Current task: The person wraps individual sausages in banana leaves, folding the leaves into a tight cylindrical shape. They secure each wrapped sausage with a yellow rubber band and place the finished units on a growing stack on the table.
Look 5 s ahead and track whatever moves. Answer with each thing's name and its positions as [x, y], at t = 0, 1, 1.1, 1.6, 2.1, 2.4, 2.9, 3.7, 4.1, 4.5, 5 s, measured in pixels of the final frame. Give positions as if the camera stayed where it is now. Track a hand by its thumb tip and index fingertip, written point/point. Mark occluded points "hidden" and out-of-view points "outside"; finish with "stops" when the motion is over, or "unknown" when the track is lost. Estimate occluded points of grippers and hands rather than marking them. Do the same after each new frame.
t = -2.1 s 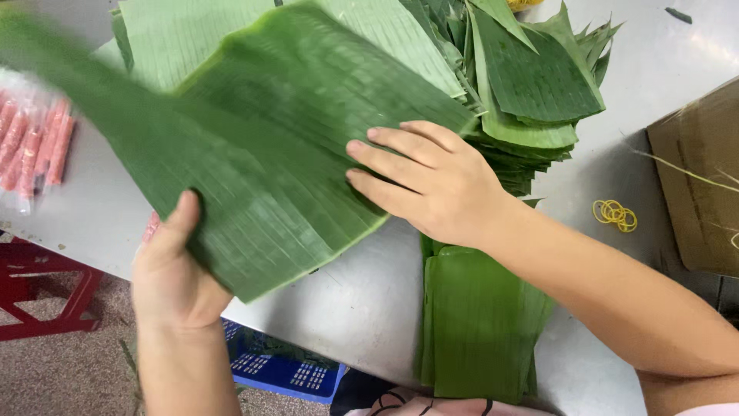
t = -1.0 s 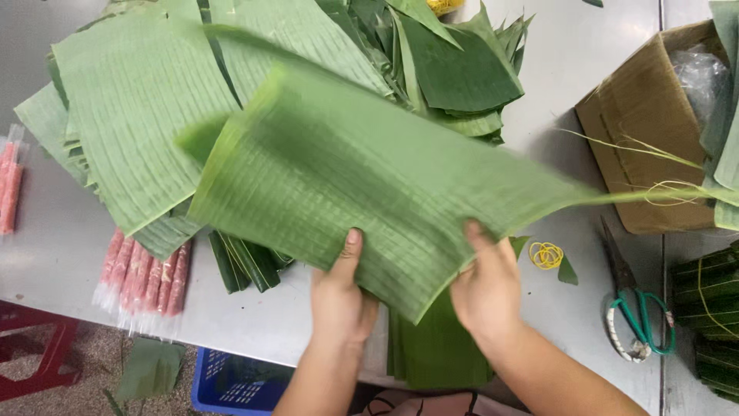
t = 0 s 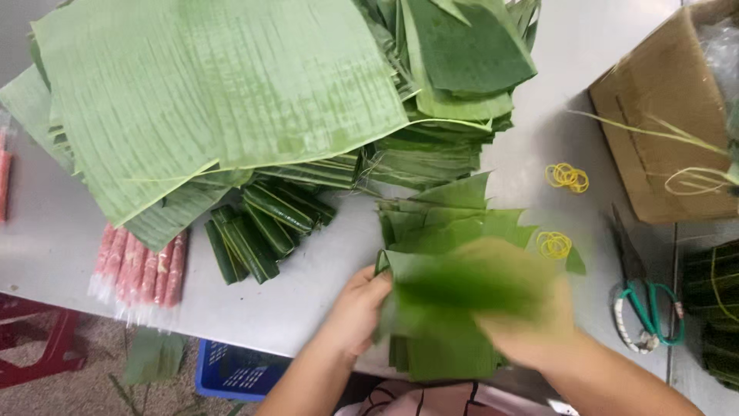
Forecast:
bunch of banana leaf strips: [456, 289] [525, 266] [583, 243] [457, 263] [457, 263] [457, 263] [459, 265] [462, 256] [461, 257] [457, 255] [448, 256]
pink sausage in plastic: hidden hidden hidden hidden [96, 266] [93, 299] [454, 309] hidden hidden hidden hidden
banana leaf sausage wrapper: [445, 352] [445, 352] [445, 352] [445, 352] [445, 352] [445, 352] [445, 352] [445, 352] [445, 352] [467, 291] [463, 261]
left hand: [395, 276]/[418, 273] [427, 378]/[438, 320] [424, 373]/[437, 320] [230, 280]/[219, 267] [107, 238]/[89, 251] [177, 270]/[173, 262] [412, 296]/[421, 303] [454, 296]/[449, 282] [448, 282]/[444, 266] [447, 361]/[446, 336] [444, 292]/[446, 273]
right hand: [447, 299]/[440, 273] [579, 270]/[578, 261] [601, 269]/[606, 261] [461, 326]/[444, 302] [460, 332]/[442, 303] [448, 351]/[439, 299] [497, 304]/[495, 317] [480, 303]/[473, 283] [477, 287]/[470, 266] [482, 287]/[470, 256] [473, 306]/[466, 282]

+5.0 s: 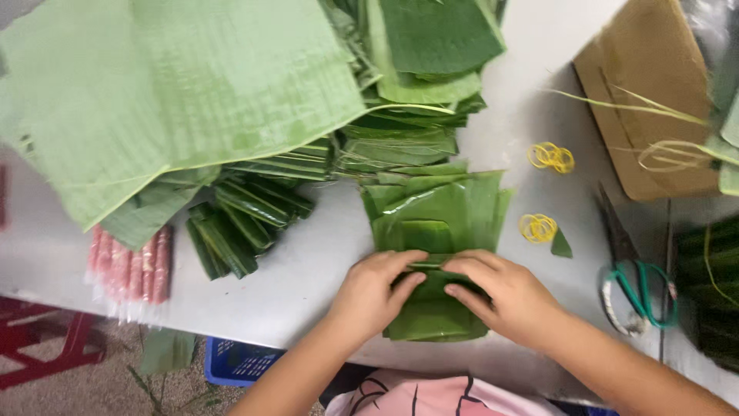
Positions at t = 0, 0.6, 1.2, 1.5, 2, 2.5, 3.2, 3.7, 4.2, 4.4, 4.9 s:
banana leaf sausage wrapper: [430, 254] [399, 264] [406, 228] [422, 246] [434, 258] [460, 266] [489, 297] [516, 284] [532, 277] [527, 276] [482, 279]
yellow rubber band: hidden hidden hidden hidden hidden hidden hidden hidden [545, 228] [551, 230] [481, 265]
left hand: [422, 285]/[424, 266] [428, 286]/[424, 267] [421, 249]/[417, 209] [446, 266]/[437, 226] [448, 280]/[424, 228] [450, 303]/[448, 248] [456, 303]/[482, 294] [470, 333]/[490, 265] [489, 340]/[478, 250] [483, 343]/[470, 245] [438, 355]/[438, 242]
right hand: [452, 299]/[446, 274] [449, 299]/[439, 266] [436, 251]/[434, 216] [464, 249]/[455, 205] [446, 316]/[432, 264] [452, 319]/[446, 253] [453, 318]/[448, 287] [504, 282]/[488, 274] [540, 244]/[543, 225] [554, 238]/[558, 230] [487, 259]/[480, 260]

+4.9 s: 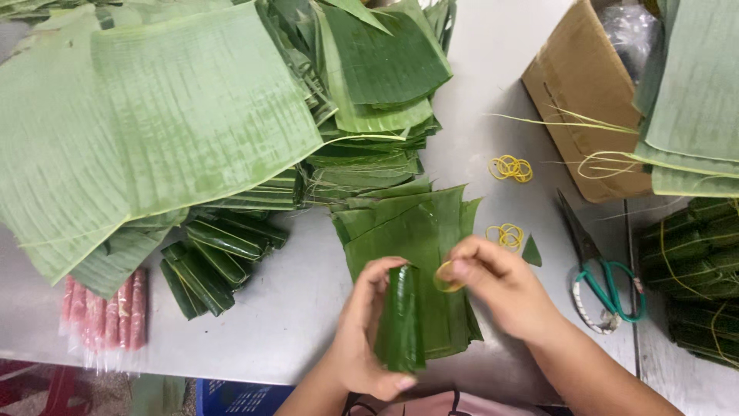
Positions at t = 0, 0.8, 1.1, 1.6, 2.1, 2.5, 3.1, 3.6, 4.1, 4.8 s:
large banana leaf sheet: [202, 110] [202, 110] [202, 110] [202, 110] [202, 110] [202, 110] [202, 110] [191, 239] [394, 173] [370, 296]
banana leaf sausage wrapper: [402, 318] [376, 287] [408, 315] [391, 286] [394, 336] [393, 310] [221, 280] hidden hidden hidden
yellow rubber band: [448, 277] [402, 290] [433, 255] [427, 271] [422, 285] [387, 310] hidden hidden hidden hidden
bunch of banana leaf strips: hidden hidden hidden hidden hidden hidden hidden hidden [146, 284] [220, 274]
thin banana leaf rib: hidden hidden hidden hidden hidden hidden hidden hidden [594, 301] [506, 245]
left hand: [410, 376]/[403, 260] [383, 338]/[375, 244] [415, 367]/[398, 260] [376, 316]/[395, 244] [425, 354]/[363, 305] [427, 357]/[373, 257] [266, 309]/[193, 259] [184, 280]/[200, 253] [179, 265]/[195, 250] [227, 269]/[240, 236]
right hand: [453, 270]/[447, 272] [412, 287]/[415, 281] [449, 242]/[444, 255] [405, 337]/[414, 323] [424, 310]/[398, 263] [415, 330]/[391, 283] [315, 222]/[307, 237] [337, 274]/[333, 267] [465, 228]/[455, 224] [451, 257]/[452, 296]

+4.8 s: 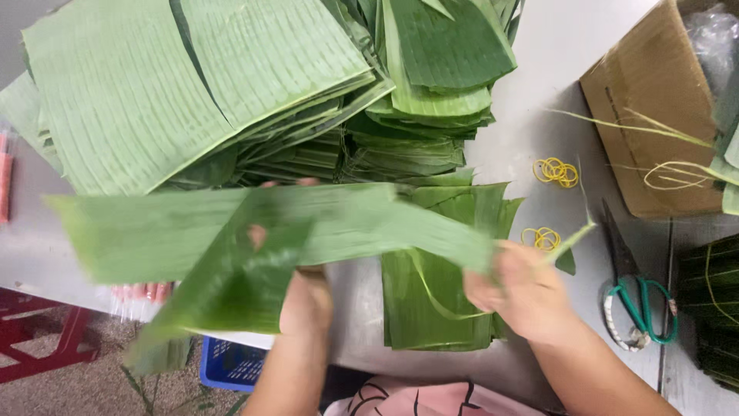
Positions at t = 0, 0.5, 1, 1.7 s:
bunch of banana leaf strips: [266, 237] [271, 258] [130, 294] [461, 320]
thin banana leaf rib: [560, 248] [472, 240] [422, 298] hidden
left hand: [270, 233]/[283, 204] [320, 241]/[327, 222] [101, 307]/[49, 252] [399, 268]/[423, 268]
right hand: [499, 253]/[492, 293] [449, 306]/[446, 318] [404, 379]/[384, 360] [468, 333]/[451, 290]

